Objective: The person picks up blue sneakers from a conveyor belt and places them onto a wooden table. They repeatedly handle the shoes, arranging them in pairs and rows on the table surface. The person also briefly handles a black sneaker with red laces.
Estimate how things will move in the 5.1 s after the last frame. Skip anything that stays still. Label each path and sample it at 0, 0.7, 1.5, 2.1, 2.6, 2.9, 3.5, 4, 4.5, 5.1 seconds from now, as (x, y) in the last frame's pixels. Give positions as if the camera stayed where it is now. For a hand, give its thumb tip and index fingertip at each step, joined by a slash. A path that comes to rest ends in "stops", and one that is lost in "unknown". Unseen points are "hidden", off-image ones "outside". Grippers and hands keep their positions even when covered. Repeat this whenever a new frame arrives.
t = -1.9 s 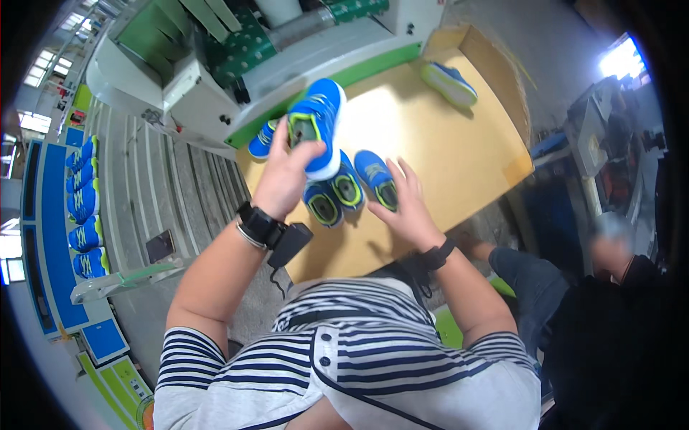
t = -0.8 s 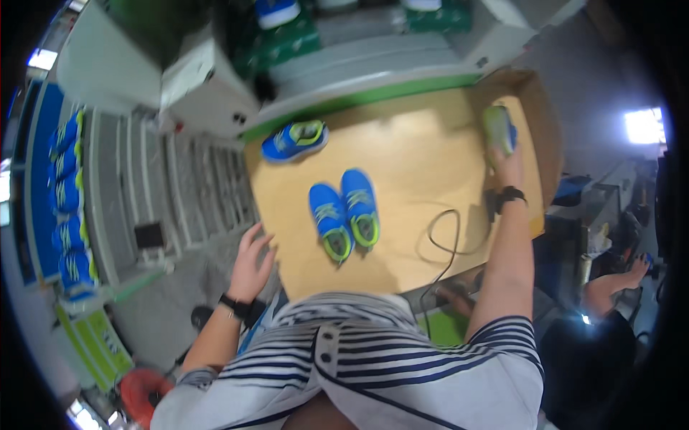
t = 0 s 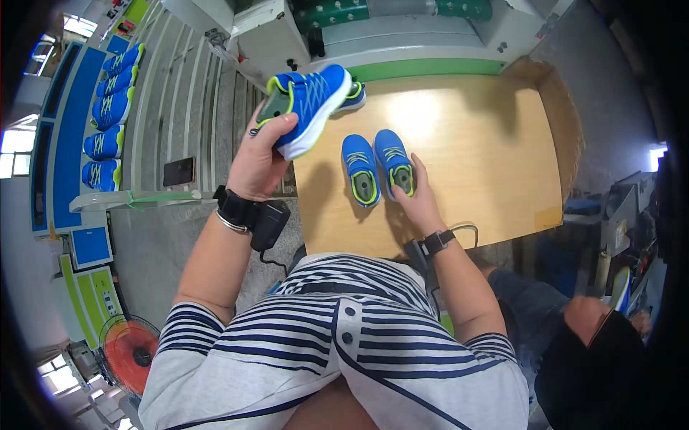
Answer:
blue sneaker with lime trim: (395, 164) (395, 169) outside hidden hidden hidden hidden hidden hidden hidden
blue sneaker with lime trim: (305, 107) outside outside outside hidden hidden hidden hidden hidden hidden
blue sneaker with lime trim: hidden (487, 84) (487, 84) (450, 158) (429, 134) (410, 130) (332, 126) stops
blue sneaker with lime trim: hidden hidden hidden hidden hidden hidden (483, 108) (442, 100) (448, 147) (447, 152)
left hand: (293, 119)/(298, 98) (353, 2)/outside (297, 178)/(292, 151) (317, 207)/(315, 183) (333, 225)/(334, 202) (328, 225)/(327, 203) (339, 181)/(338, 160) (336, 157)/(333, 135) (332, 183)/(331, 158) (340, 186)/(341, 159)
right hand: (390, 191)/(409, 157) (392, 194)/(415, 161) (495, 63)/(512, 56) (482, 185)/(483, 160) (413, 149)/(443, 126) (406, 151)/(428, 123) (372, 131)/(361, 115) (444, 126)/(469, 106) (489, 141)/(493, 138) (431, 173)/(457, 157)

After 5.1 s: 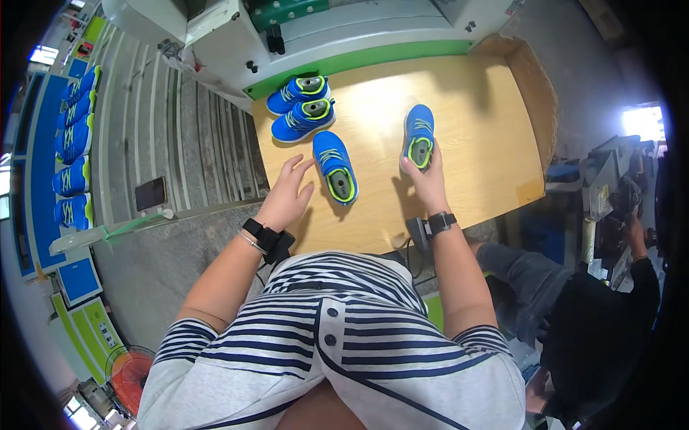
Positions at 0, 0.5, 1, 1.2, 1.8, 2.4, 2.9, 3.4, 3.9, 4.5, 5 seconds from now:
blue sneaker with lime trim: (335, 168) (341, 186) (338, 197) stops
blue sneaker with lime trim: (419, 137) (372, 181) (369, 192) (370, 192) (370, 192) (369, 184) outside outside stops
blue sneaker with lime trim: hidden hidden (474, 104) (474, 104) (361, 113) outside outside stops
blue sneaker with lime trim: hidden hidden hidden hidden hidden hidden hidden hidden (556, 234) (556, 234) (411, 75)
left hand: (314, 187)/(311, 159) (343, 227)/(336, 173) (330, 227)/(334, 190) (327, 218)/(331, 191) (299, 143)/(304, 125) outside (308, 161)/(304, 131) (324, 212)/(309, 178) unknown
right hand: (405, 159)/(429, 140) (371, 220)/(385, 189) (389, 209)/(388, 197) (401, 159)/(403, 143) (381, 139)/(379, 101) (375, 214)/(383, 165) outside (403, 184)/(403, 141) (399, 244)/(403, 185) (399, 240)/(404, 184) (439, 92)/(458, 62)

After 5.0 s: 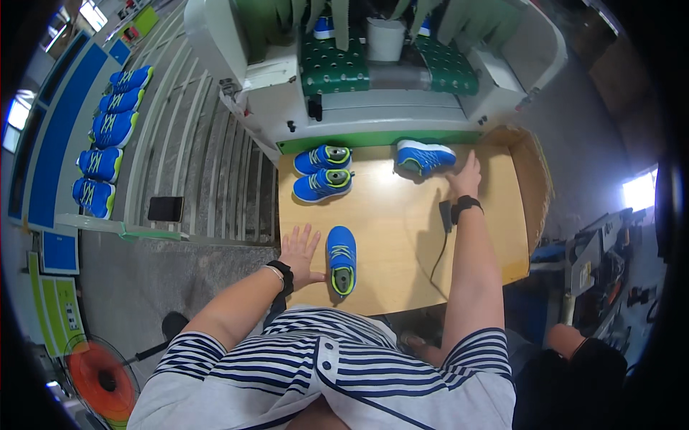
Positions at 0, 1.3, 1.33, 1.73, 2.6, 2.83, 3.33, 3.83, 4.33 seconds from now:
blue sneaker with lime trim: (424, 158) (391, 252) (391, 252) (380, 258) (376, 266) (369, 264) stops
blue sneaker with lime trim: hidden hidden hidden hidden (489, 162) (489, 162) (489, 162) (494, 189) (385, 215)
right hand: (446, 178)/(468, 152) (398, 242)/(404, 229) (397, 242)/(404, 229) (377, 254)/(389, 235) (371, 229)/(376, 231) (360, 227)/(365, 233) (388, 190)/(396, 179) (478, 202)/(503, 187) (366, 272)/(416, 191)

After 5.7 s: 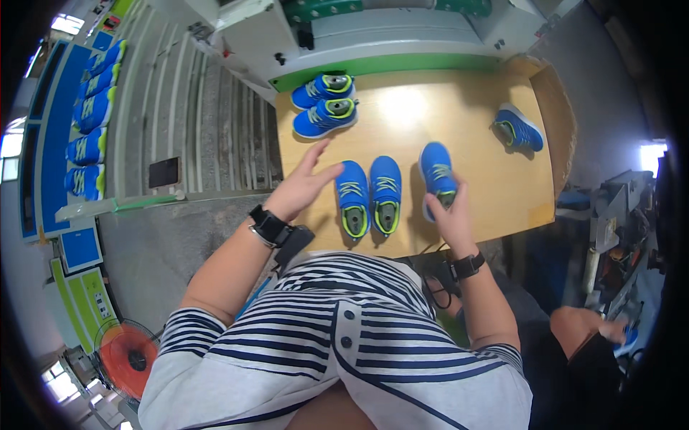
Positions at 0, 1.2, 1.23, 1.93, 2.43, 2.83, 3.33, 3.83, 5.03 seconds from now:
blue sneaker with lime trim: (437, 178) (431, 210) (431, 210) (426, 194) outside outside outside hidden hidden
blue sneaker with lime trim: (519, 128) (447, 174) (438, 176) outside outside outside outside hidden hidden
blue sneaker with lime trim: hidden hidden hidden (573, 162) (573, 162) (498, 94) (452, 148) (346, 163) outside
left hand: (342, 168)/(329, 143) (365, 195)/(366, 141) (377, 201)/(384, 139) outside (350, 33)/(315, 0) (270, 167)/(272, 157) (333, 180)/(334, 158) (349, 170)/(340, 122) (309, 139)/(291, 109)
right hand: (424, 196)/(442, 176) (490, 155)/(471, 161) (482, 153)/(462, 161) (418, 220)/(444, 191) outside (492, 78)/(513, 74) (461, 175)/(470, 146) (391, 192)/(406, 146) (437, 20)/outside

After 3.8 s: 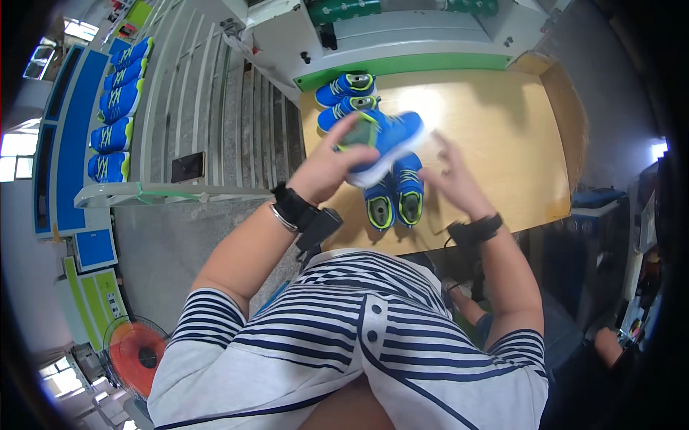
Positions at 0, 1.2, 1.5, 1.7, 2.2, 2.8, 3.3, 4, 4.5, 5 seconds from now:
blue sneaker with lime trim: (379, 202) (379, 202) (379, 202) (379, 202) (379, 202) (379, 202) (379, 202) (389, 190) outside outside
blue sneaker with lime trim: (379, 143) outside outside outside outside hidden hidden hidden hidden hidden
blue sneaker with lime trim: hidden hidden (568, 211) (568, 211) (568, 211) (530, 148) (363, 162) outside outside outside
blue sneaker with lime trim: hidden hidden hidden hidden hidden hidden hidden (629, 168) (629, 168) (529, 141)
left hand: (379, 155)/(369, 113) (338, 133)/(320, 104) (351, 208)/(340, 175) (350, 206)/(339, 172) (348, 203)/(339, 169) (347, 205)/(336, 170) (361, 174)/(361, 138) (375, 33)/outside (369, 25)/outside (300, 164)/(300, 153)
right hand: (416, 184)/(429, 140) (454, 22)/outside (427, 213)/(428, 182) (424, 222)/(428, 194) (423, 220)/(428, 192) (519, 172)/(534, 167) (392, 183)/(404, 139) (409, 212)/(408, 176) outside (545, 136)/(535, 145)

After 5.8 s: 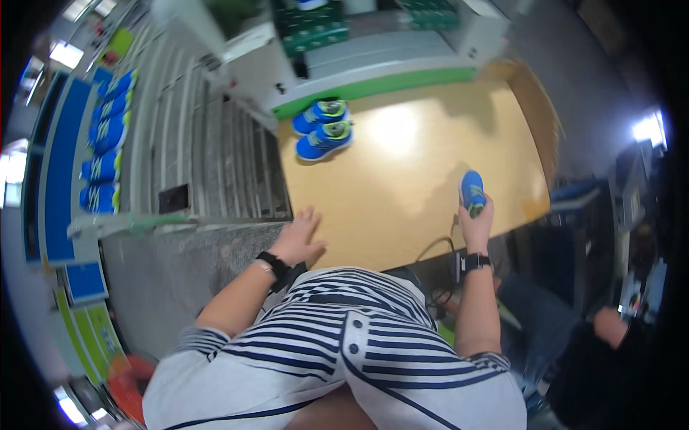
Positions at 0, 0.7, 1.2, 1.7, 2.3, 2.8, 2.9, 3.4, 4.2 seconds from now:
blue sneaker with lime trim: (324, 141) (337, 145) (338, 180) (338, 178) (335, 163) (329, 152) (327, 151) (331, 138) (340, 131)
blue sneaker with lime trim: (473, 193) (394, 199) (320, 151) (323, 151) (324, 139) (328, 136) (324, 136) (328, 123) (334, 113)
blue sneaker with lime trim: hidden hidden (541, 187) (475, 116) (443, 202) (421, 218) (419, 215) (358, 175) (381, 167)
left hand: (320, 240)/(315, 214) (339, 159)/(334, 136) (340, 206)/(340, 165) (339, 197)/(337, 146) (335, 182)/(323, 126) (324, 171)/(306, 123) (320, 167)/(305, 121) (328, 154)/(311, 109) (335, 150)/(320, 105)
right hand: (460, 207)/(479, 192) (411, 216)/(406, 188) (339, 163)/(331, 143) (453, 113)/(473, 93) (451, 203)/(454, 171) (431, 246)/(451, 226) (431, 244)/(448, 233) (349, 215)/(371, 189) (351, 345)/(353, 345)

